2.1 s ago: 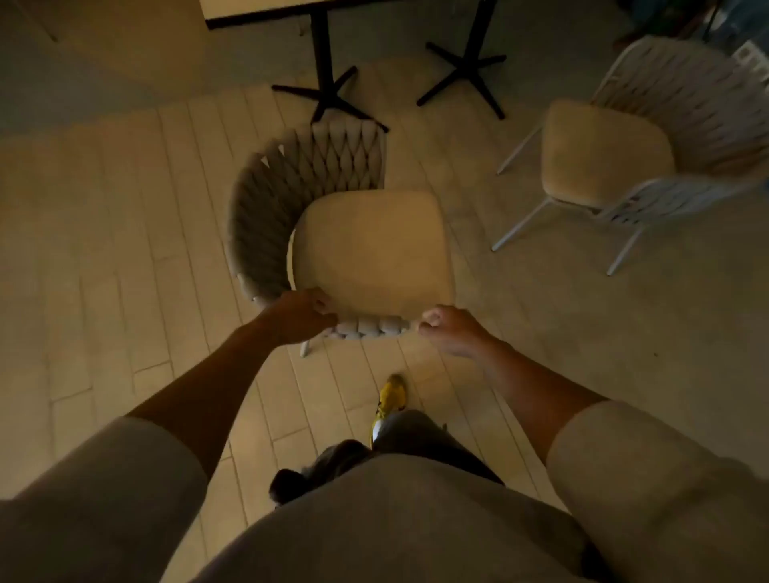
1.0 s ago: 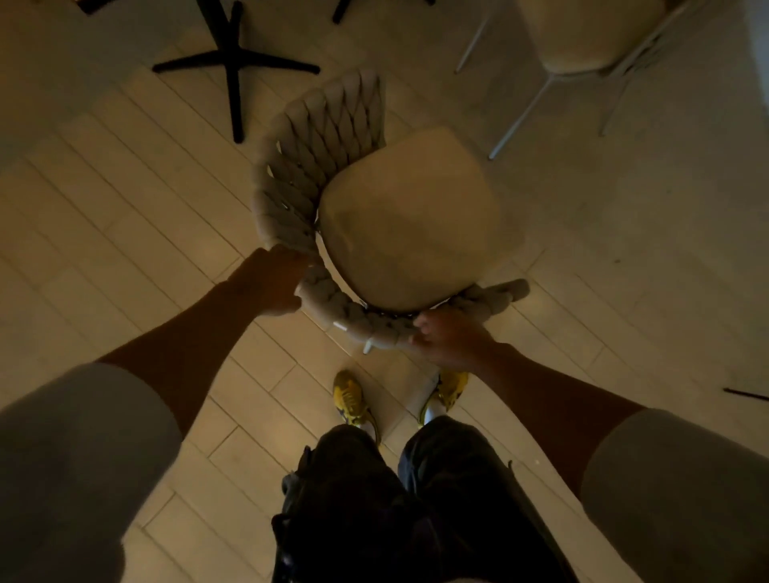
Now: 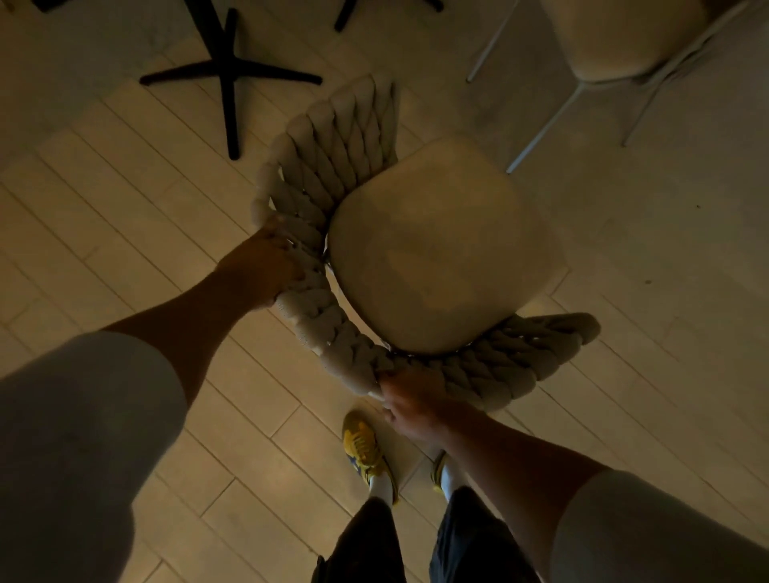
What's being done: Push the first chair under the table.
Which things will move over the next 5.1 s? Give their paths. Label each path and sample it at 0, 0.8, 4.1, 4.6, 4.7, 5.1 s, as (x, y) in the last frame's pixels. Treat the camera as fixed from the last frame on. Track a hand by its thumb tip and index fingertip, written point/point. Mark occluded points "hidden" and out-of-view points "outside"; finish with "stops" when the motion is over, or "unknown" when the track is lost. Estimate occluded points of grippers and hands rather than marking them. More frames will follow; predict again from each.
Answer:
woven-back chair with beige cushion: (415, 252) (433, 261) (490, 167) (517, 156) (520, 157) (535, 151)
left hand: (273, 294)/(298, 278) (352, 371)/(352, 358) (433, 260)/(415, 281) (486, 256)/(467, 273) stops
right hand: (380, 404)/(382, 383) (484, 382)/(473, 369) (613, 138)/(623, 144) (624, 118)/(634, 118) (625, 118)/(634, 114) (619, 162)/(607, 166)

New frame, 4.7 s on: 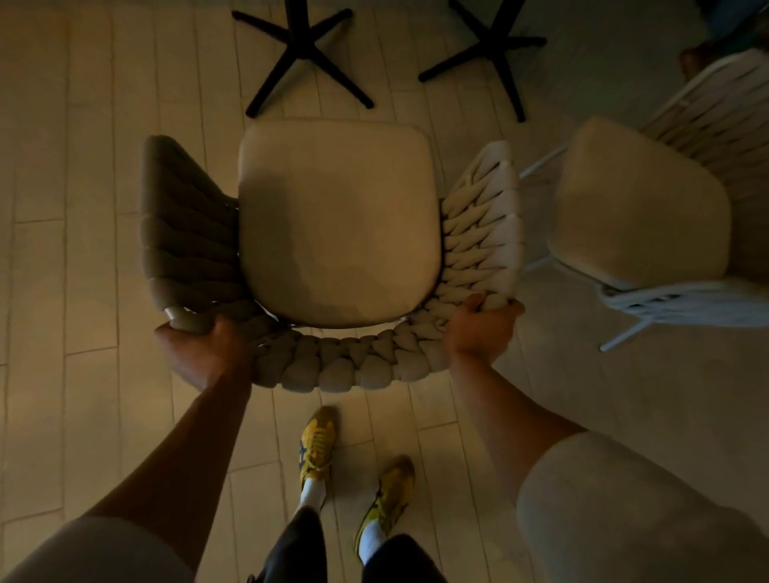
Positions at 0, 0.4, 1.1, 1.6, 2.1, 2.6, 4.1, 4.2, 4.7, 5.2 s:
woven-back chair with beige cushion: (336, 252) (343, 255) (338, 262) (339, 241) (338, 199) (332, 142) (347, 14) (349, 12) outside outside
left hand: (221, 319)/(193, 321) (214, 313)/(179, 322) (318, 360)/(310, 355) (327, 332)/(312, 331) (328, 279)/(307, 290) (317, 216)/(296, 238) (341, 84)/(321, 105) (346, 80)/(327, 105) (376, 54)/(357, 79) (377, 44)/(359, 64)
right hand: (483, 296)/(505, 301) (417, 328)/(416, 326) (398, 341)/(418, 364) (401, 322)/(416, 340) (400, 275)/(413, 293) (396, 217)/(410, 233) (406, 91)/(418, 104) (409, 87)/(422, 101) (437, 61)/(450, 73) (436, 55)/(445, 77)

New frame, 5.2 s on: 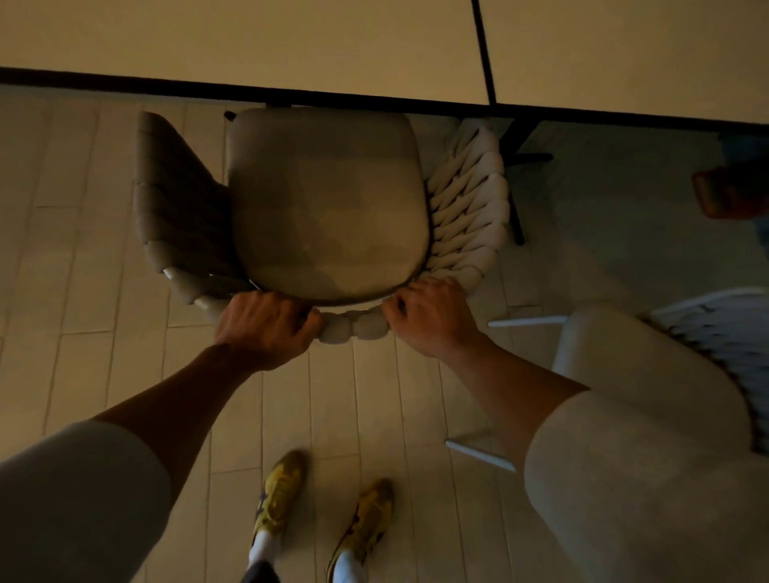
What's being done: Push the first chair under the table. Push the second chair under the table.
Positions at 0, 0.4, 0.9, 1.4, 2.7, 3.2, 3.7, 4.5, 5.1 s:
woven-back chair with beige cushion: (327, 226) (316, 230) (303, 238) (411, 333) stops
woven-back chair with beige cushion and white legs: (673, 373) (673, 373) (673, 373) (673, 373) (673, 373) outside outside outside outside
left hand: (318, 305)/(300, 309) (294, 321)/(269, 333) (318, 319)/(311, 305) (608, 431)/(620, 345) outside outside outside outside outside
right hand: (397, 301)/(408, 318) (375, 313)/(387, 331) (385, 337)/(403, 324) (696, 555)/outside outside outside outside outside outside

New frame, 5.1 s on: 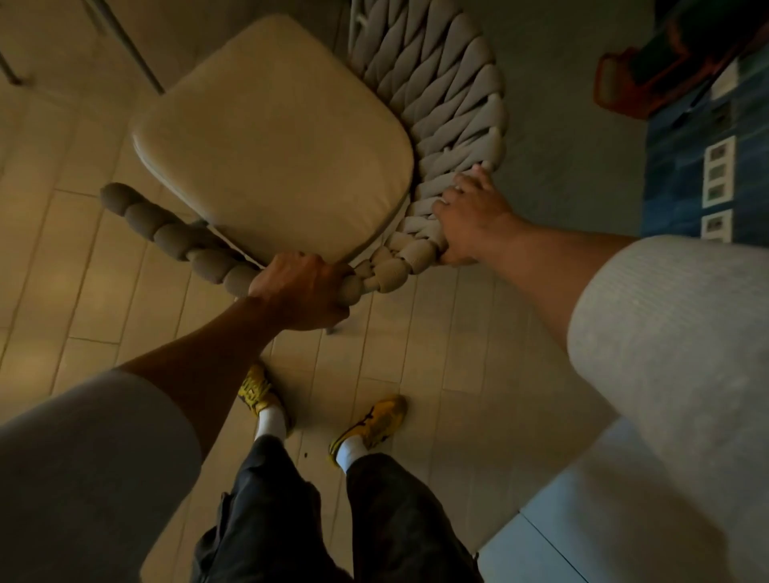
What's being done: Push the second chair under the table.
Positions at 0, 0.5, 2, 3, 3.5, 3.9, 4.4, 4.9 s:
woven-back chair with beige cushion and white legs: (306, 156) (293, 144) (260, 137) (259, 147) (262, 148) (271, 151) (269, 151) (293, 147)
left hand: (349, 307)/(349, 280) (285, 299)/(302, 268) (133, 245)/(165, 208) (152, 244)/(170, 214) (125, 242)/(145, 213) (124, 239)/(147, 211) (15, 101)/outside (68, 115)/(30, 101)
right hand: (427, 263)/(436, 205) (379, 266)/(397, 217) (310, 178)/(348, 192) (297, 219)/(301, 235) (291, 194)/(300, 180) (345, 190)/(385, 200) (357, 173)/(383, 203) (394, 161)/(419, 190)

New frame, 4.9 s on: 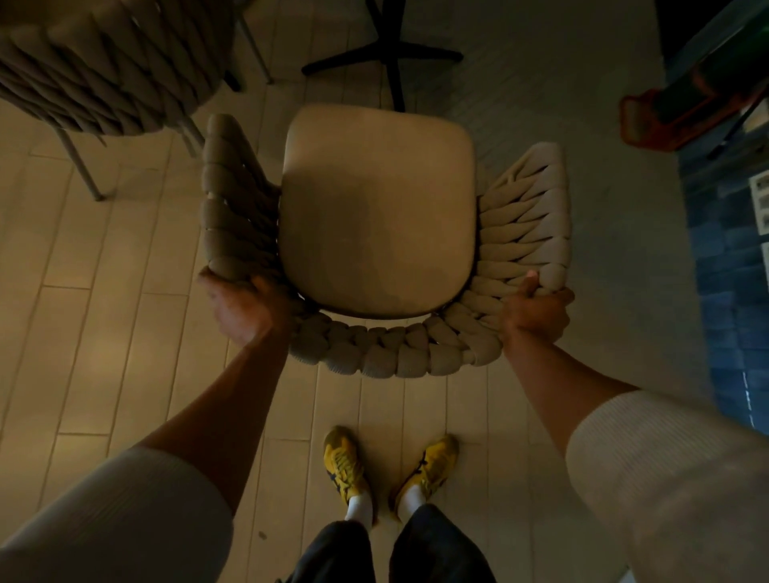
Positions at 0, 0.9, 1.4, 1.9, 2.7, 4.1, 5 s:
woven-back chair with beige cushion and white legs: (380, 238) (377, 229) (377, 223) (374, 189) (372, 150) (378, 123) (368, 162)
left hand: (252, 277)/(218, 268) (345, 309)/(330, 303) (361, 309)/(340, 324) (352, 246)/(332, 256) (348, 161)/(342, 163) (346, 74)/(338, 63) outside
right hand: (537, 274)/(556, 293) (470, 316)/(471, 315) (448, 306)/(454, 323) (443, 237)/(448, 255) (439, 151)/(445, 173) (430, 62)/(434, 76) (511, 5)/(569, 6)

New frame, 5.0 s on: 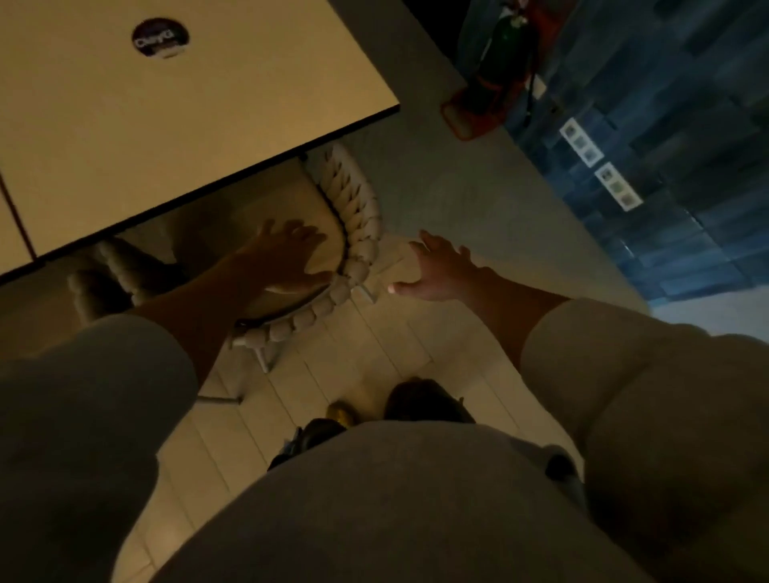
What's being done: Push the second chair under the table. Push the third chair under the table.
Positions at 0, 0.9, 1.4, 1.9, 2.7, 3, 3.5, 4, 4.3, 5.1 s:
left hand: (336, 276)/(327, 232) (474, 128)/(451, 111) (467, 55)/(445, 56) outside/(421, 3) outside outside outside outside outside outside
right hand: (390, 287)/(413, 239) (515, 145)/(529, 127) (521, 81)/(527, 72) (488, 10)/(498, 4) outside outside outside outside outside outside

